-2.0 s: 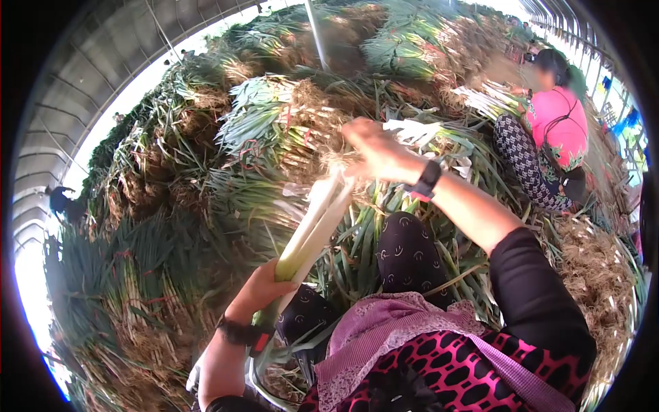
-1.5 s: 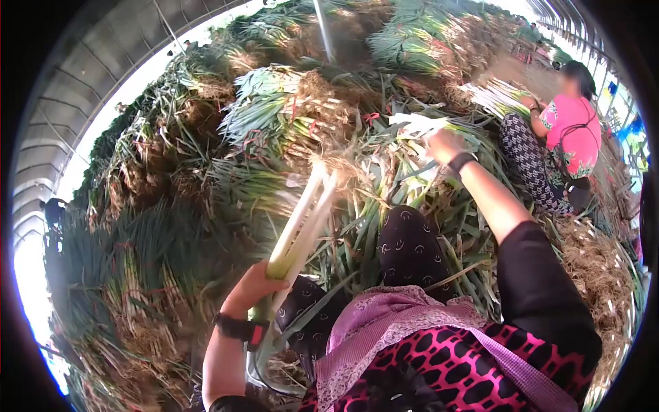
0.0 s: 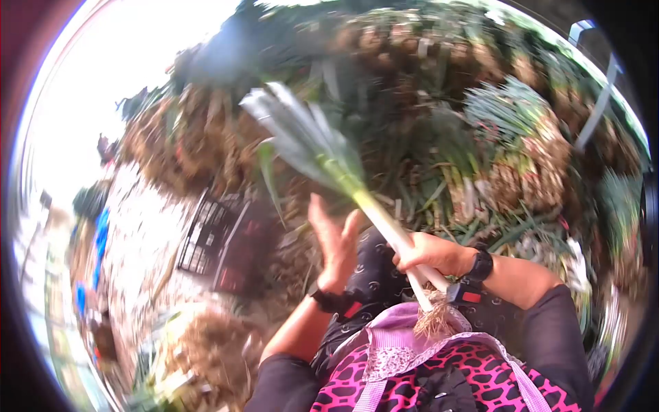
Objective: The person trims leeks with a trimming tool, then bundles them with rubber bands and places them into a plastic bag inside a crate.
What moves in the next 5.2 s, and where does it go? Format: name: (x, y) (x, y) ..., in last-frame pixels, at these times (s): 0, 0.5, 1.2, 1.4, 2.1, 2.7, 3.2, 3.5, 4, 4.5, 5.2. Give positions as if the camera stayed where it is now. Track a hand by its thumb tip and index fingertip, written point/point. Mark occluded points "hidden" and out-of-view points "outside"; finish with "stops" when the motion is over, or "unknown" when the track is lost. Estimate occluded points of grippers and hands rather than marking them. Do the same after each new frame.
bunch of peeled white leeks: (360, 196) (273, 288) outside outside hidden hidden hidden hidden hidden hidden hidden
slim bundle of unpeeled leeks: (455, 177) (455, 177) (455, 177) (455, 177) (455, 177) (455, 177) (455, 177) (455, 177) (455, 177) (470, 159) (471, 156)
left hand: (353, 213)/(318, 193) (279, 261)/(286, 260) outside outside (202, 404)/(189, 410) (424, 236)/(420, 236) (427, 268)/(431, 260) (418, 297)/(420, 292) (451, 246)/(456, 238) (463, 215)/(466, 208) (455, 188)/(454, 187)
right hand: (401, 269)/(391, 255) (260, 321)/(267, 326) (354, 186)/(353, 186) (378, 175)/(377, 177) (422, 243)/(437, 245) (440, 259)/(440, 268) (437, 285)/(439, 292) (463, 253)/(464, 262) (478, 213)/(477, 215) (478, 196)/(474, 199) (461, 188)/(458, 192)

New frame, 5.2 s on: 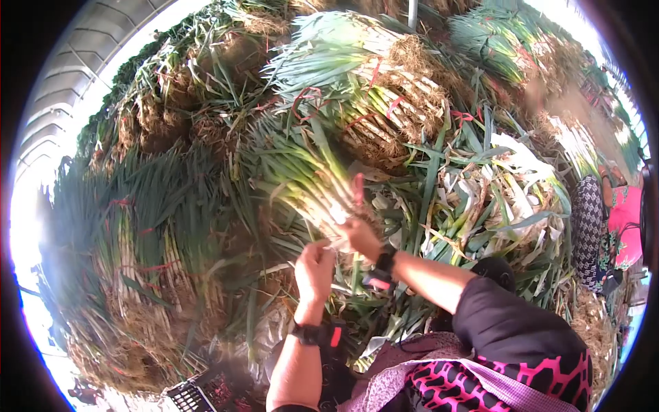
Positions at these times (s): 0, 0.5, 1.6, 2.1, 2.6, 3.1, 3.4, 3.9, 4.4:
slim bundle of unpeeled leeks: (312, 185) (399, 223) (480, 244) (468, 225) stops
thick bundle of unpeeled leeks: hidden hidden (302, 221) (302, 221) (302, 221) (295, 218) (261, 233) (310, 182) (294, 176)
thin red tie string: hidden hidden hidden (284, 171) (284, 171) (282, 169) (280, 166) (277, 161) (272, 153)
knotted red tie ribbon: (358, 191) (473, 202) (479, 149) (471, 156) stops
left hand: (329, 252)/(326, 245) (323, 211)/(319, 208) (465, 317)/(462, 304) (392, 283)/(393, 277) (400, 301)/(400, 297) (328, 307)/(312, 307) (322, 302)/(307, 314) (344, 288)/(329, 298) (336, 232)/(330, 227)
right hand: (334, 227)/(336, 231) (475, 292)/(480, 289) (477, 203)/(479, 180) (363, 252)/(359, 231) (366, 249)/(366, 250) (347, 238)/(349, 238) (313, 224)/(316, 227) (367, 128)/(369, 135) (379, 174)/(380, 176)

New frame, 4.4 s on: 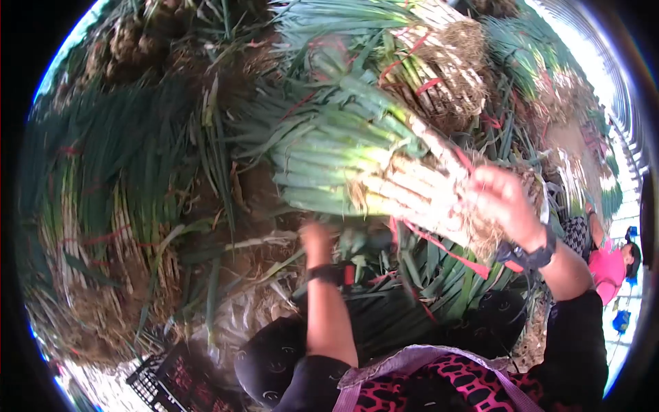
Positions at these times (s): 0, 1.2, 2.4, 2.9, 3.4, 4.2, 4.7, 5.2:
thick bundle of unpeeled leeks: (371, 170) (432, 282) (416, 191) (404, 193) stops
black plastic crate: (175, 383) (175, 383) (175, 383) (175, 383) (175, 383) (175, 383) (186, 407) (215, 408)
thin red tie string: (299, 105) hidden (379, 262) (386, 262) stops
left hand: (334, 217)/(326, 208) (269, 284)/(262, 247) (427, 284)/(421, 279) (431, 376)/(430, 368) (410, 382)/(406, 376) outside outside (238, 406)/(233, 405)
right hand: (470, 193)/(469, 196) (554, 286)/(548, 288) (472, 363)/(479, 352) (427, 389)/(422, 382) (532, 365)/(528, 361) (448, 357)/(445, 345) (445, 301)/(441, 295) (405, 326)/(402, 321)

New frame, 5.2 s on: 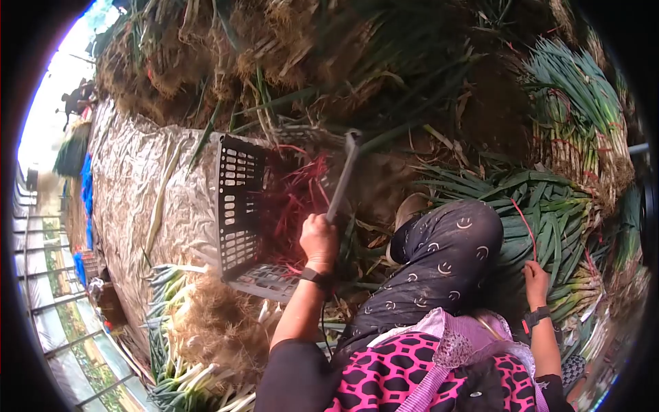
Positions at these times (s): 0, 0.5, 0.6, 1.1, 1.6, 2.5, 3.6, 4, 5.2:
left hand: (329, 225)/(326, 219) (266, 239)/(263, 234) (255, 251)/(253, 247) (261, 281)/(262, 283) (277, 288)/(272, 285) (261, 255)/(262, 253) (234, 226)/(236, 223) (99, 176)/(108, 153) (586, 374)/(589, 374)
right hand: (529, 267)/(527, 264) (523, 277)/(522, 273) (524, 277)/(522, 273) (520, 274)/(520, 269) (517, 272)/(518, 267) (548, 267)/(548, 268) (548, 248)/(550, 250) (547, 274)/(547, 266) (568, 361)/(568, 347)

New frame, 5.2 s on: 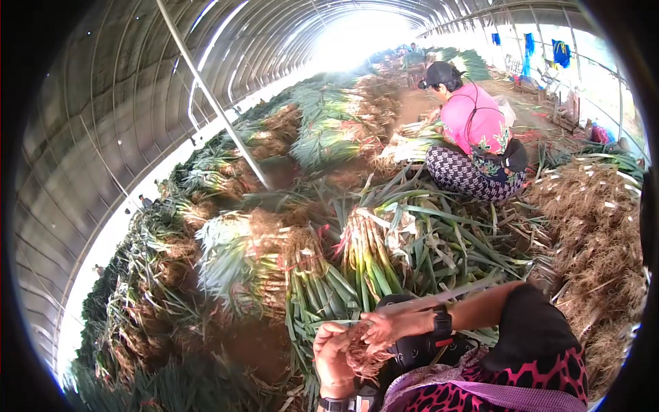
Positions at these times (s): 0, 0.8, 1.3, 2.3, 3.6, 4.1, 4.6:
long knife with red tassel: (422, 303) (453, 172) (537, 164) (392, 168) (328, 253) (324, 288) (306, 255)
left hand: (346, 339)/(343, 336) (322, 338)/(251, 272) (297, 359)/(214, 275) (182, 333)/(115, 270) (292, 338)/(291, 339) (310, 322)/(299, 323) (326, 321)/(307, 319)
right hand: (376, 319)/(362, 334) (451, 194)/(418, 178) (542, 122)/(476, 68) (439, 156)/(371, 114) (331, 269)/(334, 275) (327, 291)/(330, 298) (306, 262)/(310, 266)

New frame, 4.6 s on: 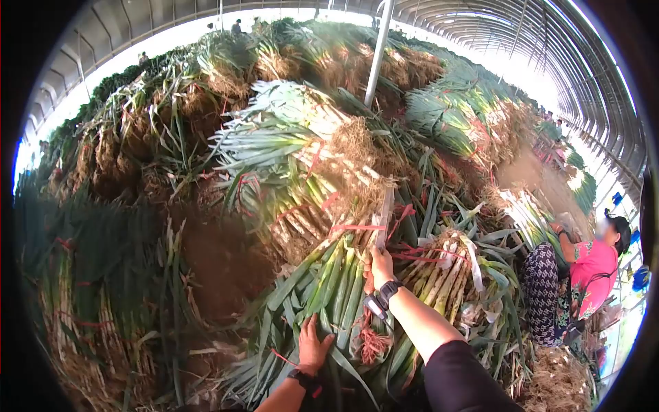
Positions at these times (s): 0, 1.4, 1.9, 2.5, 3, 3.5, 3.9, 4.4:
slim bundle of unpeeled leeks: (427, 294) (427, 294) (427, 294) (427, 294) (427, 294) (427, 294) (424, 302) (312, 333)
long knife with red tassel: (379, 239) outside outside (524, 318) (481, 314) (475, 309) (468, 318) (353, 307)
thin red tie string: (284, 357) (312, 382) (313, 387) (330, 345) (304, 331) (324, 307) hidden hidden
knotted red tie ribbon: (412, 254) (412, 254) (412, 254) (412, 254) (419, 249) (445, 256) (429, 260) (276, 233)
left hand: (333, 337)/(313, 315) (293, 381)/(292, 376) (305, 396)/(301, 392) (351, 262)/(348, 257) (408, 246)/(404, 249) (444, 260)/(434, 256) (419, 242)/(416, 246) (265, 243)/(270, 244)
right hand: (373, 248)/(371, 255) outside outside (508, 339)/(500, 328) (492, 347)/(482, 349) (487, 341)/(476, 344) (477, 362)/(471, 356) (376, 347)/(372, 344)

